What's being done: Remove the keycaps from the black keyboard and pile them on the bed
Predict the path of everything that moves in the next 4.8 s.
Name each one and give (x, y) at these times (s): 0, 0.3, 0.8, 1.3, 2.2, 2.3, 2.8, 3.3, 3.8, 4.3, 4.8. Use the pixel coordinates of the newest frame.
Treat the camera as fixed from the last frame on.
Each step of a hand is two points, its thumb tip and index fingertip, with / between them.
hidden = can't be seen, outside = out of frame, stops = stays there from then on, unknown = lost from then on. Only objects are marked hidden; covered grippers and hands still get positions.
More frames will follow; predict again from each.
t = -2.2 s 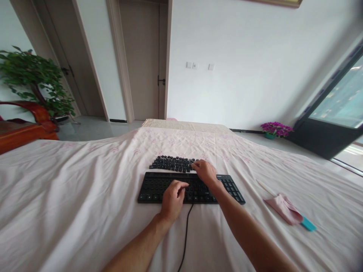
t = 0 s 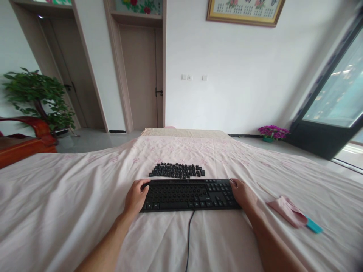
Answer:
wire keycap puller: hidden hidden hidden hidden hidden (187, 184) (154, 193) (144, 191) (131, 200) (150, 200) (157, 195)
left hand: (146, 186)/(149, 181) (147, 185)/(149, 179) (147, 185)/(149, 179) (147, 185)/(149, 179) (142, 184)/(147, 179) (142, 186)/(146, 181) (137, 193)/(143, 190) (143, 209)/(142, 205) (138, 206)/(140, 205) (144, 206)/(143, 206) (144, 203)/(142, 207)
right hand: (232, 181)/(231, 180) (231, 180)/(231, 180) (230, 180)/(229, 183) (230, 180)/(230, 181) (200, 179)/(199, 173) (187, 184)/(185, 179) (143, 197)/(145, 197) (134, 200)/(135, 201) (129, 208)/(130, 206) (139, 204)/(139, 205) (144, 202)/(144, 205)

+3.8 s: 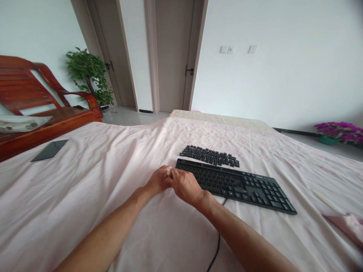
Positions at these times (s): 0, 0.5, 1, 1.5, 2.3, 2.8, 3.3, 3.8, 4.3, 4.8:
wire keycap puller: (170, 174) (188, 178) (195, 175) (201, 174) (209, 168) (208, 168) (211, 169) (202, 172) (194, 170) (192, 171)
small black keycap: hidden hidden hidden (181, 175) (175, 158) (181, 155) stops
left hand: (175, 181)/(176, 180) (181, 182)/(179, 182) (181, 179)/(178, 182) (183, 177)/(183, 177) (174, 159)/(173, 155) (180, 157)/(181, 154) (179, 157)/(179, 155) (180, 172)/(180, 172) (184, 186)/(185, 181) (185, 183)/(184, 183)
right hand: (168, 180)/(169, 178) (178, 179)/(177, 180) (183, 179)/(182, 181) (187, 175)/(185, 177) (200, 166)/(199, 168) (199, 168)/(197, 170) (199, 170)/(196, 172) (191, 175)/(190, 179) (185, 174)/(185, 180) (184, 176)/(181, 179)

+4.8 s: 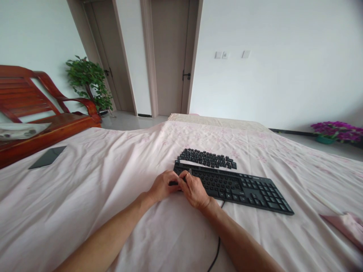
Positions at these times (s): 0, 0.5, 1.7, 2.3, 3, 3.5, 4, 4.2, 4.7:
wire keycap puller: (188, 174) (198, 175) (200, 174) (204, 173) (205, 172) (203, 169) (204, 174) (198, 174) (201, 178)
small black keycap: hidden (180, 181) (184, 177) (183, 157) (183, 160) stops
left hand: (181, 186)/(181, 186) (182, 182)/(182, 183) (180, 180)/(183, 179) (183, 157)/(183, 157) (183, 159)/(183, 159) (184, 159)/(185, 160) (185, 187)/(187, 184) (186, 190)/(188, 187) (188, 185)/(187, 190)
right hand: (180, 179)/(178, 182) (187, 178)/(185, 181) (190, 175)/(187, 178) (193, 173)/(190, 176) (194, 172)/(190, 175) (205, 165)/(200, 170) (194, 176)/(192, 182) (190, 178)/(189, 184) (191, 181)/(189, 183)

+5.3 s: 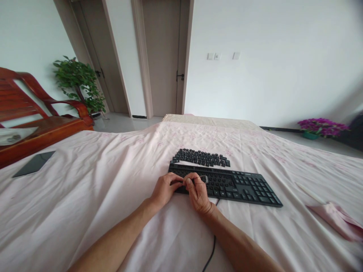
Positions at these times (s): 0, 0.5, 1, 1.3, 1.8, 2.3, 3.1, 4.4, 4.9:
wire keycap puller: (200, 179) (206, 176) (206, 176) (206, 176) (206, 175) (205, 175) (197, 174) (209, 178) (215, 180)
small black keycap: (183, 182) (178, 171) (184, 160) stops
left hand: (183, 182)/(185, 183) (177, 173)/(180, 168) (183, 160)/(185, 158) (183, 160)/(185, 160) (176, 157)/(177, 156) (172, 162)/(171, 161) (170, 160)/(170, 158) (193, 193)/(196, 189) (202, 191)/(198, 193)
right hand: (188, 180)/(186, 183) (195, 174)/(191, 177) (194, 175)/(190, 178) (195, 175)/(191, 177) (194, 175)/(190, 177) (193, 175)/(190, 178) (202, 166)/(198, 172) (199, 184)/(198, 189) (203, 183)/(202, 189)

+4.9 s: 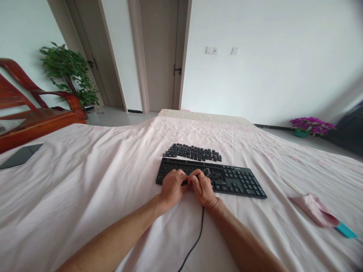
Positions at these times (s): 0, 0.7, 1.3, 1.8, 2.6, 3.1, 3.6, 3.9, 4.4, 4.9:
black keyboard: (208, 176) (208, 176) (208, 176) (208, 176) (208, 176) (208, 176) (208, 176) (208, 177) (211, 184) (211, 183)
wire keycap puller: (204, 172) (211, 173) (208, 182) (193, 167) (195, 156) (196, 155) (202, 151) (217, 158) (244, 170) (199, 154)
black space bar keycap: (185, 183) (186, 181) (187, 177) (184, 171) (186, 159) (185, 159) (187, 159) stops
left hand: (191, 183)/(188, 185) (192, 180)/(191, 183) (186, 181)/(186, 175) (181, 176)/(182, 170) (171, 169)/(176, 165) (171, 170)/(176, 166) (170, 169)/(175, 165) (170, 169)/(172, 161) (170, 170)/(173, 165) (170, 170)/(174, 165)
right hand: (193, 175)/(191, 181) (201, 173)/(197, 180) (198, 176)/(192, 175) (193, 172)/(191, 172) (195, 158)/(194, 158) (196, 159)/(192, 158) (202, 153)/(200, 153) (239, 159)/(236, 162) (245, 172)/(248, 177) (197, 160)/(197, 159)

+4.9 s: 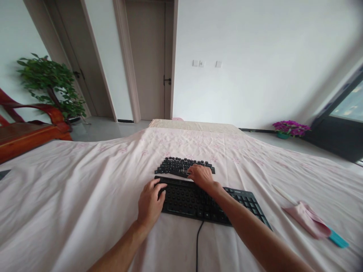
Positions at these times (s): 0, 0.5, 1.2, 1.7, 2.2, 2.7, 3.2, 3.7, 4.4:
wire keycap puller: (191, 169) hidden hidden (201, 189) (216, 200) (224, 198) (242, 195) (223, 202) (228, 201)
left hand: (161, 191)/(166, 185) (161, 191)/(166, 186) (162, 191)/(166, 185) (166, 194)/(171, 189) (193, 218)/(197, 209) (194, 229)/(198, 206) (194, 225)/(199, 210) (207, 207)/(205, 210) (212, 210)/(208, 210)
right hand: (190, 176)/(190, 174) (190, 174)/(190, 176) (188, 175)/(189, 175) (201, 175)/(195, 185) (219, 190)/(210, 197) (233, 189)/(222, 193) (232, 192)/(227, 187) (213, 203)/(207, 209) (219, 203)/(211, 211)

